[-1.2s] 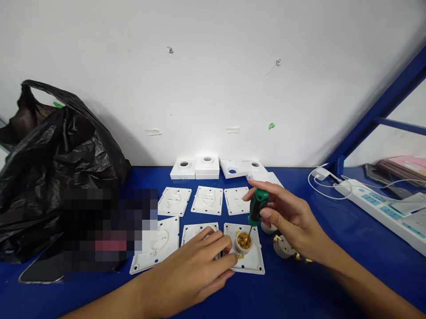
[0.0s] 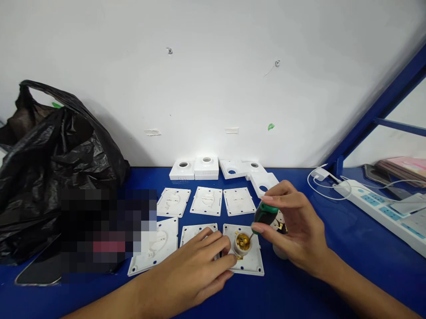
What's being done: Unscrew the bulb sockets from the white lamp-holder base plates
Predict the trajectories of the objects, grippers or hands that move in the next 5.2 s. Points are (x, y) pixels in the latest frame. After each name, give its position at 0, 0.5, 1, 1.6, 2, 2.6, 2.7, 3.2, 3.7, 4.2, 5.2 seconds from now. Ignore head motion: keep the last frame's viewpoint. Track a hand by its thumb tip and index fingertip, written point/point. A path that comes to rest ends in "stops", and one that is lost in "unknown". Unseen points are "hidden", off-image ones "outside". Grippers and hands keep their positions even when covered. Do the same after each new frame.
green and black screwdriver: (264, 218) (258, 218) (257, 216) (258, 217) (258, 213) (259, 217) (259, 217) (257, 220) (256, 222) (254, 225) (256, 222)
left hand: (227, 273)/(233, 273) (228, 273)/(234, 272) (228, 273)/(234, 273) (228, 274)/(234, 272) (228, 272)/(233, 272) (229, 272)/(237, 270) (228, 273)/(237, 268) (229, 273)/(238, 265) stops
right hand: (252, 225)/(261, 202) (255, 228)/(256, 201) (257, 221)/(255, 199) (259, 223)/(257, 200) (262, 215)/(256, 196) (259, 223)/(259, 202) (259, 224)/(257, 202) (255, 233)/(253, 209) (252, 238)/(249, 214) (250, 238)/(245, 219) (253, 235)/(250, 211)

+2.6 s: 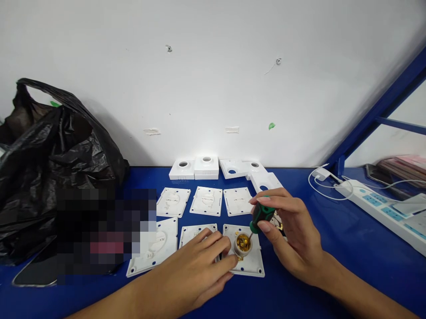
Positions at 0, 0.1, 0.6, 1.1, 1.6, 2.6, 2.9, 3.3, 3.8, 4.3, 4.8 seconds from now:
green and black screwdriver: (260, 218) (260, 218) (258, 221) (257, 223) stops
left hand: (229, 274)/(237, 271) (229, 274)/(238, 270) (229, 274)/(238, 266) (228, 275)/(237, 266) (229, 276)/(237, 266) (227, 275)/(236, 264) (227, 275)/(236, 265) (227, 276)/(235, 266) (226, 276)/(235, 265) (227, 275)/(235, 264) (228, 275)/(237, 261)
right hand: (260, 224)/(260, 203) (260, 225)/(259, 203) (256, 234)/(254, 210) (253, 239)/(250, 215) (251, 239)/(246, 220) (254, 236)/(251, 212) (254, 237)/(252, 213) (254, 238)/(252, 215) (253, 236)/(250, 213) stops

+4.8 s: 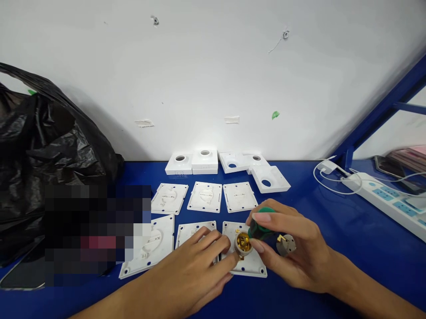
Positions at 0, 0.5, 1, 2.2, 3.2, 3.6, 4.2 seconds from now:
left hand: (227, 276)/(237, 261) (227, 276)/(235, 265) (228, 275)/(236, 265) (228, 274)/(240, 263) (228, 273)/(246, 260) (228, 273)/(243, 262) (225, 273)/(240, 265)
right hand: (255, 238)/(250, 217) (256, 240)/(249, 222) (255, 241)/(242, 227) (256, 245)/(239, 225) (257, 247)/(235, 228) (258, 245)/(232, 233) (259, 245)/(230, 228)

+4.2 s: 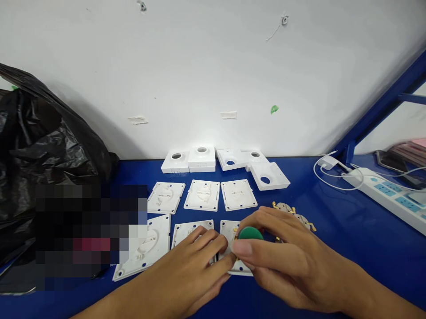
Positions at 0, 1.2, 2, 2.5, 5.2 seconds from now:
green and black screwdriver: (250, 236) (248, 239) (248, 240) (248, 240) (236, 262)
left hand: (223, 274)/(238, 266) (221, 274)/(233, 267) (220, 273)/(230, 271) (221, 274)/(233, 268) unknown
right hand: (256, 247)/(222, 233) (254, 253)/(224, 255) (250, 255)/(226, 255) (252, 252)/(227, 255) (232, 286)/(191, 299)

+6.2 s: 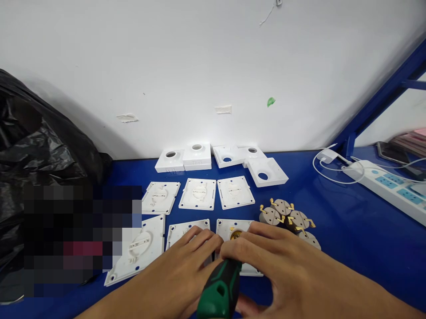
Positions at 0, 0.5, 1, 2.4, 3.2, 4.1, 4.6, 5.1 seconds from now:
green and black screwdriver: (223, 284) (222, 286) (224, 284) (230, 274) (257, 225) (262, 220) (244, 228) (254, 223)
left hand: (217, 272)/(234, 262) (213, 273)/(233, 265) (211, 269)/(232, 265) (222, 276)/(231, 264) (220, 277)/(231, 267) (223, 276)/(230, 269) (224, 278)/(226, 273) (222, 280)/(224, 277)
right hand: (223, 280)/(223, 278) (226, 279)/(224, 276) (221, 281)/(230, 279) (225, 290)/(194, 303) (249, 239)/(250, 208) (234, 219)/(251, 210) (241, 228)/(241, 211) (247, 221)/(251, 204)

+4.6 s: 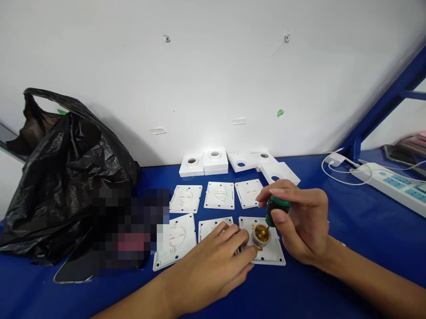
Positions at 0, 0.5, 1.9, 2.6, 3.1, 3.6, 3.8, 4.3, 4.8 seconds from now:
green and black screwdriver: (275, 212) (282, 208) (293, 218) (281, 218) (281, 218) (274, 210) (277, 211) (277, 208) (287, 210)
right hand: (270, 214)/(275, 197) (273, 209)/(282, 191) (275, 213)/(304, 199) (266, 223)/(289, 203) (267, 225)/(286, 207) (264, 219)/(272, 198) (266, 218)/(272, 200) (263, 212)/(270, 197) (264, 213)/(269, 188)

